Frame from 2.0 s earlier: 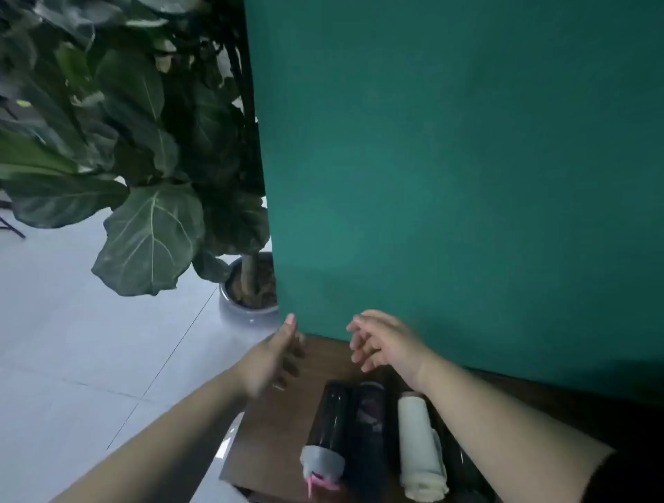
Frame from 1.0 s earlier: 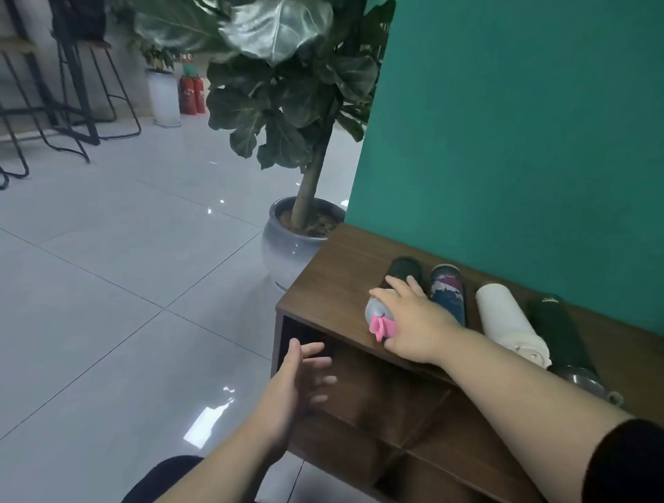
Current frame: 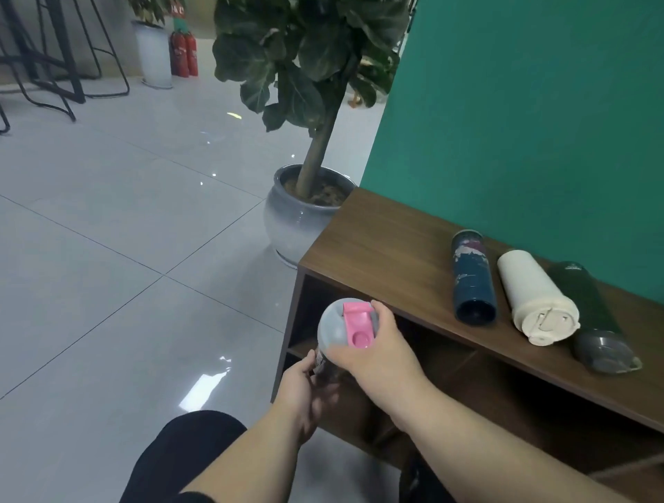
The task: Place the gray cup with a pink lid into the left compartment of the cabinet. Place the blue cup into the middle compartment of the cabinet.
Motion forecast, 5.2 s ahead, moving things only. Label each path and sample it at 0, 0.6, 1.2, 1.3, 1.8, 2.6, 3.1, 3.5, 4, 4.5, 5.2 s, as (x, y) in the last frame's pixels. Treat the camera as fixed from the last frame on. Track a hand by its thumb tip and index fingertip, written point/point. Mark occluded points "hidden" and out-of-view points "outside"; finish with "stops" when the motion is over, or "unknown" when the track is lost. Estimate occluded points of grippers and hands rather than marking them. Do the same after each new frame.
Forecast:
gray cup with pink lid: (342, 334) (331, 331) (329, 320) (329, 319) (328, 317) (330, 324) stops
blue floral thermos cup: (472, 277) (472, 277) (472, 277) (472, 277) (472, 277) (473, 269) (468, 339) (403, 379) (401, 359) stops
left hand: (317, 356)/(335, 362) (311, 346)/(326, 347) (299, 338)/(319, 342) (297, 336)/(321, 340) (295, 334)/(314, 346) (355, 342)/(380, 356) (352, 344)/(371, 353) (362, 387)/(381, 391) (353, 358)/(383, 378) (357, 348)/(380, 364) (433, 399)/(447, 420)
right hand: (326, 350)/(363, 301) (309, 346)/(352, 310) (311, 331)/(347, 306) (311, 332)/(345, 306) (312, 325)/(347, 307) (449, 300)/(491, 280) (475, 380)/(515, 318) (395, 397)/(428, 341) (387, 361)/(411, 341) (388, 348)/(408, 345) (512, 344)/(541, 320)

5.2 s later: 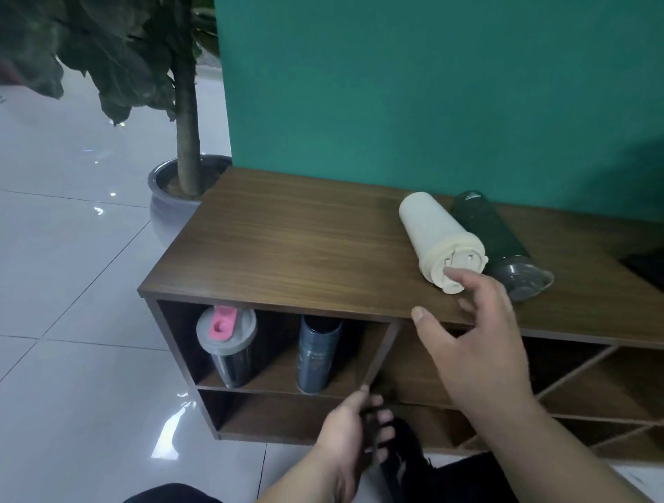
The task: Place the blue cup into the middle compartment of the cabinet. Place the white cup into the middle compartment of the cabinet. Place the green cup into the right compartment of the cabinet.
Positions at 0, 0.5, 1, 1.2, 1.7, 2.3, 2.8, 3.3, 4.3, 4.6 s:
white lidded travel cup: (441, 241) (423, 239) (454, 380) (438, 391) (426, 369) (409, 363) (418, 361) stops
green bottle with loop strap: (498, 245) (498, 245) (498, 245) (498, 245) (498, 245) (498, 245) (498, 245) (501, 248) (520, 399) (499, 383)
left hand: (364, 389)/(383, 406) (364, 382)/(378, 387) (403, 378)/(434, 386) (406, 382)/(436, 396) (401, 380)/(420, 382) (384, 368)/(413, 372) (436, 400)/(454, 437) (447, 403)/(456, 413) (488, 396)/(492, 406) (461, 387)/(480, 396)
right hand: (411, 313)/(436, 273) (415, 285)/(450, 207) (515, 441)/(529, 325) (464, 440)/(491, 347) (428, 376)/(454, 332) (406, 365)/(427, 338) (490, 362)/(489, 339) (499, 293)/(536, 256) (549, 409)/(577, 366) (511, 379)/(538, 349)

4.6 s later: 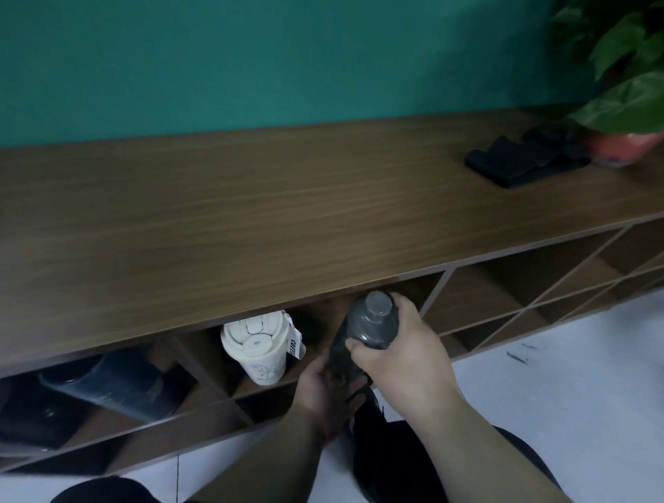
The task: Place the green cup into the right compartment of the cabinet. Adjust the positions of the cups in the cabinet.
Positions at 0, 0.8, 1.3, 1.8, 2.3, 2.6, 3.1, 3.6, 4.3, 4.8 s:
green bottle with loop strap: (363, 334) (352, 327) (351, 325) (353, 317) (356, 313) (355, 311) (355, 322) stops
left hand: (331, 349)/(356, 348) (327, 340)/(345, 338) (331, 348)/(346, 346) (360, 333)/(322, 302) (369, 323)/(343, 291) (369, 323)/(349, 290) (282, 404)/(273, 384) (228, 371)/(240, 337) outside/(44, 384) (32, 396)/(78, 363)
right hand: (347, 344)/(382, 294) (333, 312)/(366, 286) (330, 315)/(366, 291) (359, 335)/(386, 284) (345, 323)/(364, 285) (344, 325)/(364, 289) (315, 396)/(320, 368) (253, 380)/(267, 316) (81, 447)/(134, 357) (60, 436)/(124, 349)

